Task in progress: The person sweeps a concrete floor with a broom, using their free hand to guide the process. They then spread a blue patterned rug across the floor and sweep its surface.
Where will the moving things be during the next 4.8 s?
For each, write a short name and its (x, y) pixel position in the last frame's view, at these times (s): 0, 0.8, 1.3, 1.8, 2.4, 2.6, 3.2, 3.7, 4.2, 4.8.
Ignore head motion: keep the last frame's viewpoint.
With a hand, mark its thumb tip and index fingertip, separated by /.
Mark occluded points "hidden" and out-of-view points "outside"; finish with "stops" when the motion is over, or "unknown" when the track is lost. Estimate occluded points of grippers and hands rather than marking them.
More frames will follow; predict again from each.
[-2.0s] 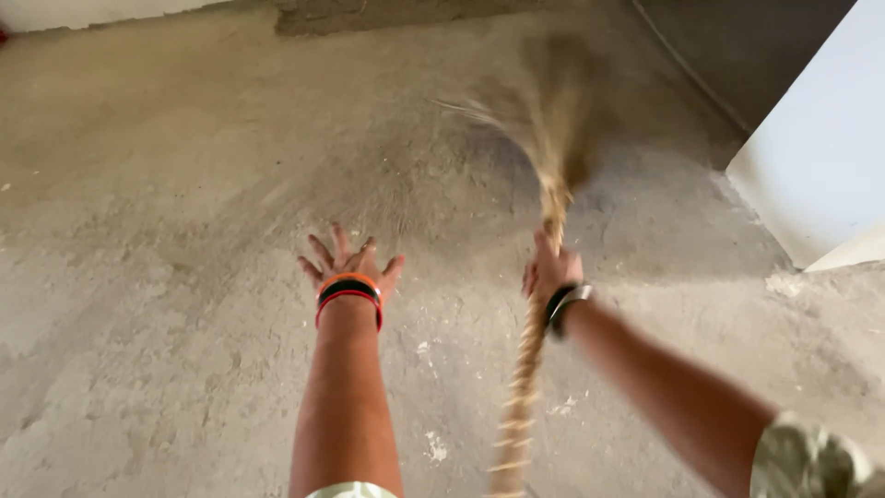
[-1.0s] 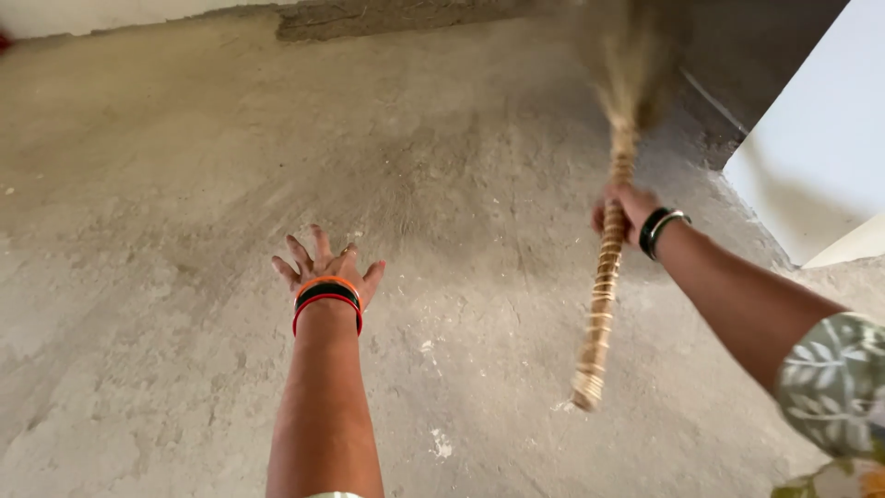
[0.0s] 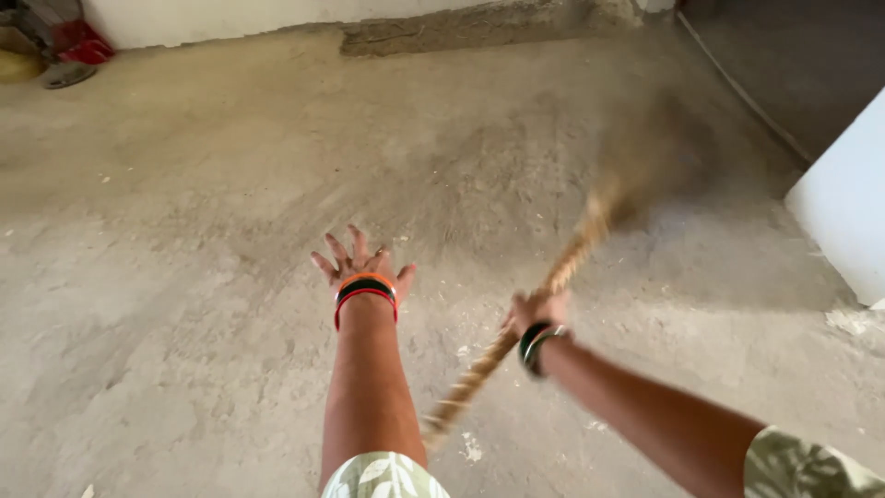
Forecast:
straw broom with wrapped wooden handle: (581, 245) (507, 180) (369, 326) (193, 433) (417, 207) (309, 228) outside (317, 246) (408, 212) (487, 213)
left hand: (411, 270)/(383, 252) (390, 279)/(355, 262) (303, 248)/(237, 239) (123, 427)/(75, 446) (166, 384)/(124, 399) (118, 404)/(55, 450) outside (45, 465)/(26, 495) (198, 315)/(185, 338) (248, 304)/(230, 325)
right hand: (520, 296)/(533, 297) (520, 233)/(537, 234) (424, 350)/(410, 318) (256, 442)/(254, 419) (421, 233)/(441, 241) (345, 282)/(353, 260) outside (340, 280)/(338, 270) (467, 261)/(480, 249) (550, 232)/(569, 233)

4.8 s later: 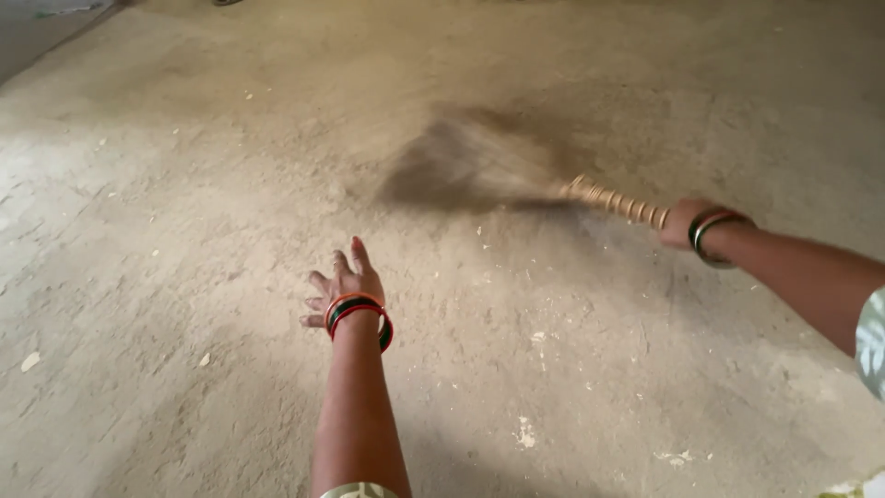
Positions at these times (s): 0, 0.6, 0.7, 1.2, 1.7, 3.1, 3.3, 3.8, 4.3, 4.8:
straw broom with wrapped wooden handle: (597, 196) (670, 279) (672, 242) (689, 200) (668, 244) (715, 164) (668, 157) (615, 192) (576, 168) (569, 120)
left hand: (355, 238)/(336, 252) (441, 211)/(422, 226) (462, 215)/(442, 227) (484, 216)/(462, 226) (489, 207)/(467, 219) (485, 156)/(447, 174) (484, 145)/(448, 161) (499, 122)/(455, 123) (454, 149)/(423, 157) (409, 178)/(365, 160)
right hand: (665, 231)/(687, 237) (787, 306)/(789, 298) (781, 274)/(794, 277) (786, 243)/(831, 243) (714, 268)/(745, 264) (741, 185)/(751, 184) (657, 182)/(688, 186) (620, 208)/(640, 194) (585, 184)/(603, 180) (561, 135)/(579, 137)

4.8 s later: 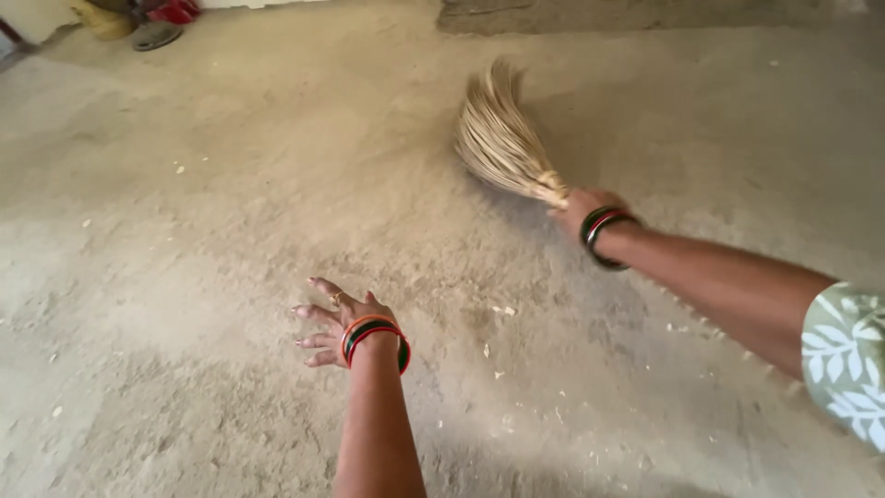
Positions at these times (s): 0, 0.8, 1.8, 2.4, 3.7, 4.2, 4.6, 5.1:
straw broom with wrapped wooden handle: (556, 194) (480, 206) (612, 209) (762, 214) outside (882, 103) (758, 231) (728, 104)
left hand: (369, 294)/(309, 280) (345, 263)/(304, 250) (463, 172)/(431, 175) (495, 172)/(469, 192) (553, 165)/(530, 175) (570, 168)/(545, 167) (562, 165)/(536, 166) (598, 129)/(572, 137)
right hand: (550, 214)/(569, 212) (476, 221)/(489, 225) (628, 233)/(631, 229) (770, 225)/(814, 230) outside (855, 126)/outside (700, 235)/(690, 244) (689, 117)/(701, 120)

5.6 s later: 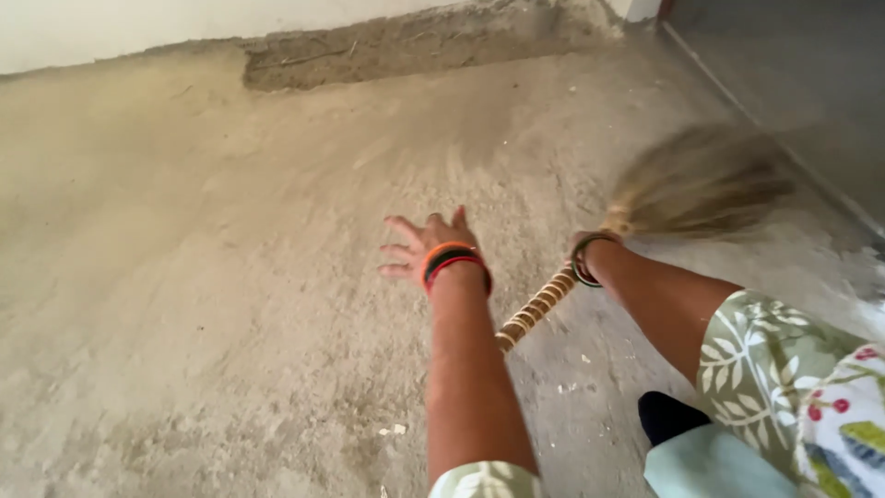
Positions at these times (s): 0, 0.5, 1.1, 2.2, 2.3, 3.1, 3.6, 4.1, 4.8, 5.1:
straw broom with wrapped wooden handle: (608, 231) (648, 141) (522, 142) (540, 117) (531, 96) (583, 98) (614, 36) (631, 24) (557, 23) (501, 31)
left hand: (457, 209)/(437, 220) (405, 222)/(391, 235) (405, 191)/(375, 213) (446, 175)/(427, 179) (446, 173)/(426, 177) (438, 96)/(419, 102) outside outside outside outside
right hand: (556, 230)/(557, 233) (608, 175)/(613, 174) (520, 168)/(527, 165) (560, 121)/(561, 119) (548, 91)/(562, 106) (606, 110)/(615, 101) (650, 27)/(648, 25) outside/(654, 23) outside/(573, 20) (535, 29)/(532, 35)

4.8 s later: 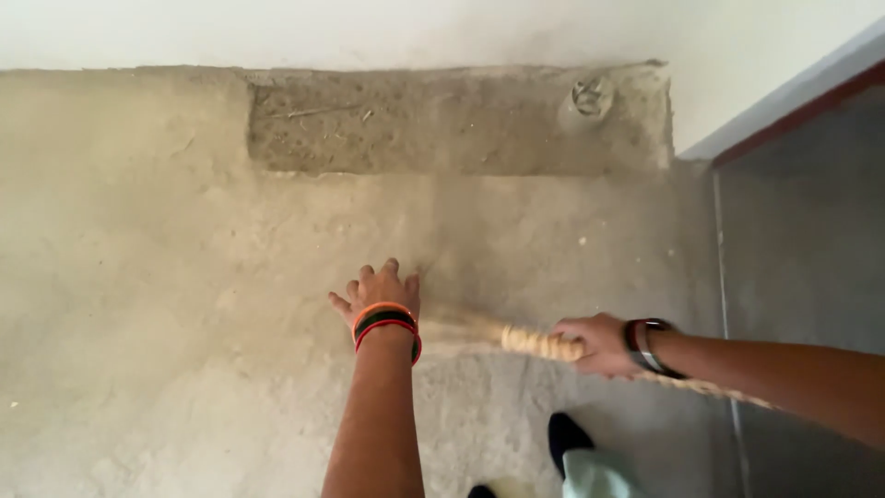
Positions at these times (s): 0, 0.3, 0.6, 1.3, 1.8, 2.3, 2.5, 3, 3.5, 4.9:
straw broom with wrapped wooden handle: (532, 343) (505, 236) (539, 237) (552, 209) (521, 205) (464, 363) (442, 261) (343, 449) (314, 347) (106, 464)
left hand: (415, 277)/(395, 271) (440, 263)/(420, 249) (442, 249)/(421, 233) (425, 273)/(391, 250) (389, 297)/(360, 281) (363, 337)/(346, 329) (353, 361)/(337, 352) (270, 436)/(249, 411) outside outside
right hand: (575, 358)/(551, 332) (536, 253)/(534, 248) (575, 263)/(560, 234) (584, 244)/(582, 214) (550, 235)/(549, 213) (494, 371)/(487, 356) (463, 296)/(467, 289) (359, 472)/(359, 435) (320, 377)/(336, 366) (134, 482)/(140, 464)

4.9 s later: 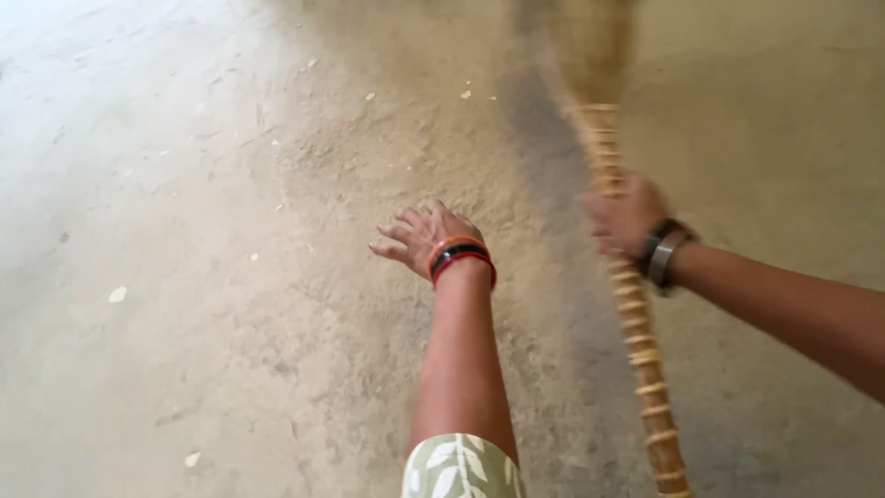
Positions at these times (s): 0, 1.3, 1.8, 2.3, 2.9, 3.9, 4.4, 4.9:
straw broom with wrapped wooden handle: (604, 155) (628, 206) (774, 149) (238, 339) (594, 163) (630, 232) outside (688, 153)
left hand: (447, 220)/(430, 214) (434, 272)/(410, 249) (407, 216)/(385, 203) (269, 241)/(238, 264) (357, 244)/(332, 249) (508, 178)/(475, 173) (507, 190)/(478, 190) (437, 224)/(400, 211)
right hand: (586, 201)/(601, 195) (644, 232)/(674, 258) (702, 199)/(717, 216) (322, 373)/(317, 355) (593, 198)/(597, 205) (700, 294)/(700, 287) outside (689, 223)/(704, 222)

